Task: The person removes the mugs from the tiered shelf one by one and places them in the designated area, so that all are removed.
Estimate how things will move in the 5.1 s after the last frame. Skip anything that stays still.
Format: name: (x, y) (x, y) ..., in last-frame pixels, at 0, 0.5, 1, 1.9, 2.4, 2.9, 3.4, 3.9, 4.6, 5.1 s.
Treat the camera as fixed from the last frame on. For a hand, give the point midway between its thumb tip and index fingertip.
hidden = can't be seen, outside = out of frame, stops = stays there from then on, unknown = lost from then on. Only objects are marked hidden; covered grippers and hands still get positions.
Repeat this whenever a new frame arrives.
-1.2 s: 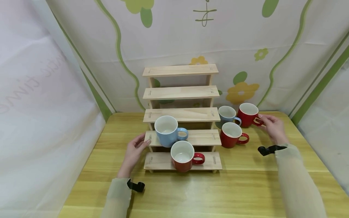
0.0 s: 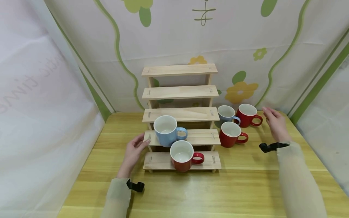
light blue mug: (166, 130) (166, 130) (166, 130) (166, 130) (166, 131) (166, 131) (168, 126) (185, 117) (217, 113) (239, 109)
right hand: (267, 107) (266, 90) (232, 96) (185, 131) (180, 131) (181, 131) (184, 129) (202, 121) (235, 120) (259, 117)

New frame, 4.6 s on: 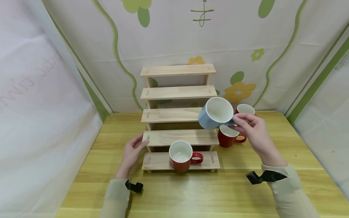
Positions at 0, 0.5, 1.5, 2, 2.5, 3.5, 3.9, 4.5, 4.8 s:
light blue mug: (216, 113) (237, 109) (258, 115) (259, 123) (256, 131) (253, 132) stops
right hand: (234, 120) (257, 117) (277, 123) (277, 132) (272, 138) (273, 133) (277, 122) (258, 118) (243, 123)

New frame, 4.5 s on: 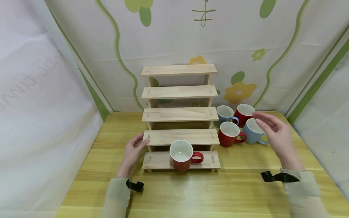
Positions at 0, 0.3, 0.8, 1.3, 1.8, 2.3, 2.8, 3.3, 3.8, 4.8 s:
red mug with white interior: (181, 155) (181, 155) (181, 155) (181, 155) (181, 155) (181, 155) (181, 155) (181, 155) (182, 155) (202, 149)
right hand: (258, 118) (243, 123) (223, 136) (211, 147) (199, 155) (196, 157) (196, 157) (196, 157) (197, 158) (221, 151)

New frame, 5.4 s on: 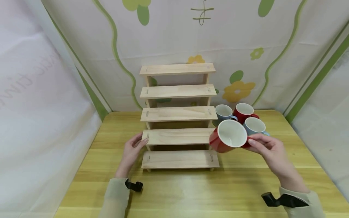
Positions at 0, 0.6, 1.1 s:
red mug with white interior: (228, 136) (244, 134) (246, 142)
right hand: (250, 142) (266, 140) (267, 148)

